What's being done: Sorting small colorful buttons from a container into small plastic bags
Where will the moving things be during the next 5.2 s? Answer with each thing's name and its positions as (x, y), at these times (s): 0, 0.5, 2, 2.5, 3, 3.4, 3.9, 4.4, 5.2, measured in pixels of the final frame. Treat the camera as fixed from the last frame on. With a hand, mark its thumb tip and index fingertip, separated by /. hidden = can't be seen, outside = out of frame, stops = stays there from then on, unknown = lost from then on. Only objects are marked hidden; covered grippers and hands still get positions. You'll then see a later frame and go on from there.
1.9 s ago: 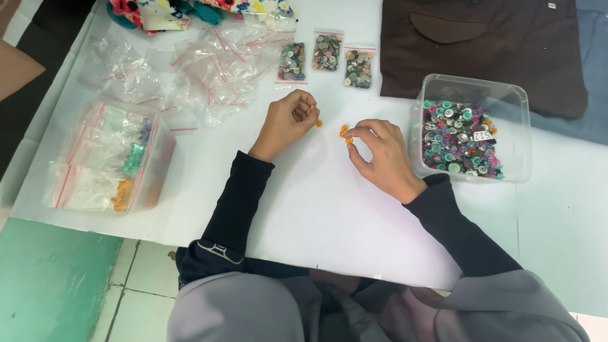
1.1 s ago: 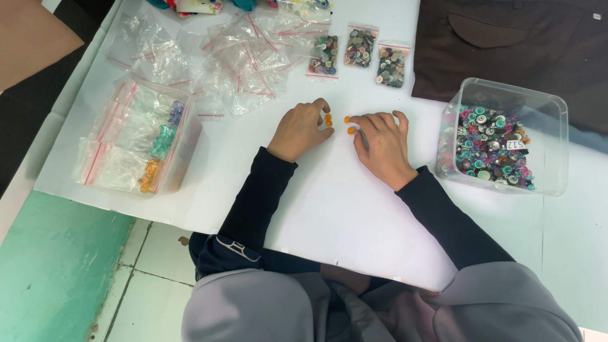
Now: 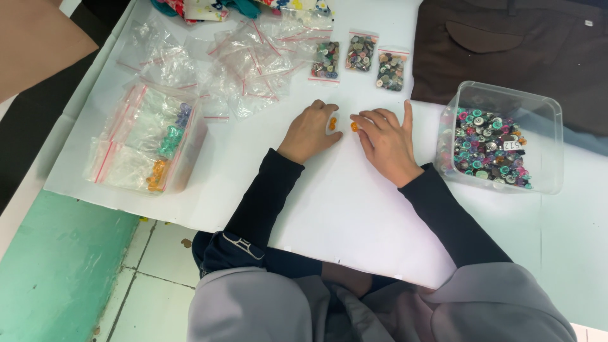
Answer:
left hand: (337, 135)/(335, 107) (446, 131)/(449, 115) (498, 121)/(502, 121) (491, 130)/(505, 113) (486, 140)/(511, 117) (448, 150)/(451, 156) (454, 146)/(457, 149) (503, 112)/(490, 118) (314, 121)/(319, 115)
right hand: (360, 130)/(353, 119) (471, 155)/(472, 123) (502, 139)/(500, 117) (531, 136)/(510, 113) (507, 137)/(504, 119) (486, 161)/(478, 152) (497, 139)/(488, 133) (521, 131)/(515, 118) (355, 161)/(351, 156)

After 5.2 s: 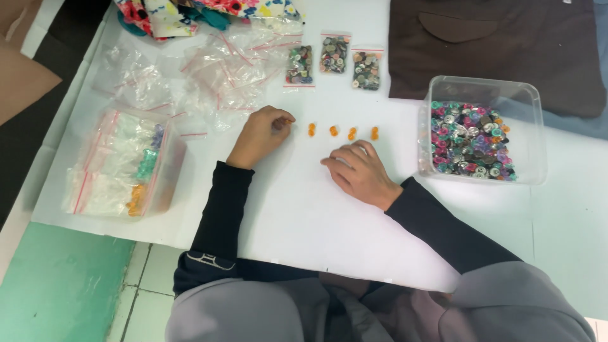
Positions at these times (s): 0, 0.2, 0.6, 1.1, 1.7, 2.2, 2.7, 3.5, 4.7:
small clear zip bag: hidden hidden hidden hidden (228, 112) (244, 110) (252, 98) (297, 120) (296, 148)
left hand: (287, 127)/(291, 121) (293, 133)/(290, 116) (293, 133)/(291, 120) (262, 120)/(260, 107) (238, 120)/(236, 113) (253, 114)/(250, 109) (243, 104)/(243, 100) (292, 116)/(290, 106) (299, 135)/(301, 128)
right hand: (330, 166)/(326, 161) (311, 134)/(305, 123) (301, 130)/(292, 113) (277, 126)/(270, 117) (245, 115)/(240, 100) (264, 112)/(255, 100) (279, 118)/(265, 106) (304, 136)/(318, 106) (321, 131)/(320, 133)

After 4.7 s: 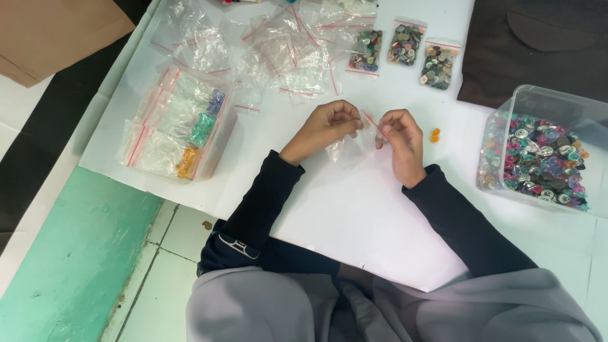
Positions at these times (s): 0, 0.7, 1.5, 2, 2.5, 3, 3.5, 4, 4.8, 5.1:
small clear zip bag: (353, 139) (363, 139) (355, 141) (330, 84) (330, 108) (348, 125) (321, 101) (346, 133) (343, 118) (371, 127)
pair of orange buttons: (353, 114) (353, 114) (353, 114) (345, 115) (365, 110) (342, 134) (323, 122) hidden hidden hidden
pair of orange buttons: (390, 126) (390, 126) (390, 126) (390, 126) (390, 126) (390, 126) (390, 126) (390, 126) (396, 120) (416, 112)
left hand: (360, 126)/(362, 119) (363, 120)/(373, 129) (365, 130)/(375, 129) (341, 95)/(335, 61) (324, 85)/(347, 74) (344, 105)/(369, 102) (306, 71)/(340, 67) (349, 112)/(375, 117) (339, 86)/(368, 91) (376, 101)/(399, 115)
right hand: (385, 126)/(382, 127) (382, 120)/(378, 118) (385, 138)/(379, 142) (349, 132)/(338, 119) (368, 115)/(363, 104) (375, 111)/(366, 101) (367, 129)/(359, 127) (366, 116)/(361, 107) (392, 123)/(386, 117) (415, 117)/(407, 106)

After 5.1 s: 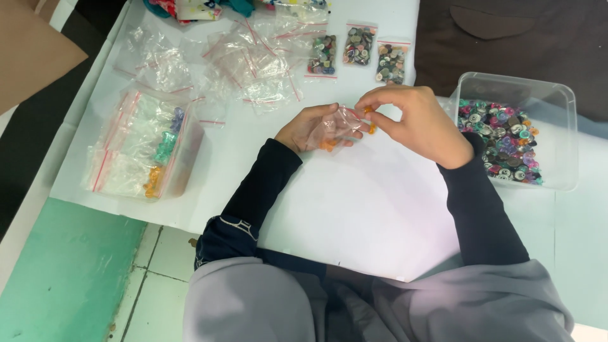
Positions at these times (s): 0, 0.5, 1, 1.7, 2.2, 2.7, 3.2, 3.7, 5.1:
small clear zip bag: (335, 129) (334, 114) (326, 109) (342, 122) (340, 117) (348, 127) (330, 106) (351, 89) (349, 85)
pair of orange buttons: (391, 127) (391, 127) (391, 127) (391, 127) (382, 112) hidden hidden hidden hidden
left hand: (335, 104)/(361, 115) (322, 81)/(357, 86) (316, 76)/(348, 78) (339, 90)/(367, 99) (332, 86)/(362, 90) (345, 99)/(373, 106) (310, 80)/(349, 73) (348, 94)/(346, 79) (351, 105)/(348, 85)
right hand: (368, 115)/(358, 105) (381, 120)/(367, 96) (375, 134)/(370, 130) (390, 104)/(386, 92) (386, 113)/(382, 108) (369, 100)/(358, 89) (341, 112)/(341, 113) (362, 93)/(363, 96) (368, 93)/(366, 91)

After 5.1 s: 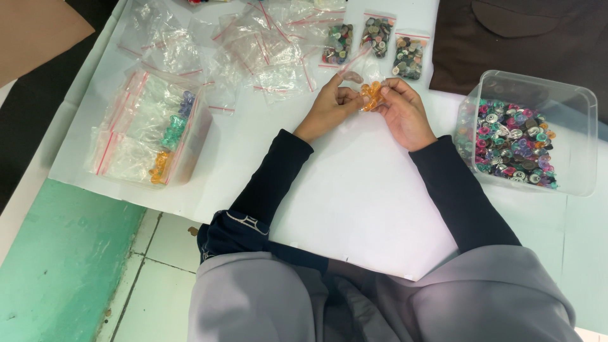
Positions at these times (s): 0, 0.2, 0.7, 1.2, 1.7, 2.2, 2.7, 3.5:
left hand: (365, 101)/(363, 80) (365, 98)/(362, 80) (371, 100)/(369, 96) (373, 95)/(371, 95) (370, 100)/(371, 94) (369, 100)/(369, 99) (368, 97)/(369, 94) (364, 98)/(361, 83)
right hand: (383, 88)/(381, 87) (384, 87)/(381, 85) (383, 91)/(378, 87) (382, 92)/(378, 87) (378, 95)/(374, 90) (380, 94)/(376, 90) (376, 97)/(373, 89) (373, 99)/(369, 97)

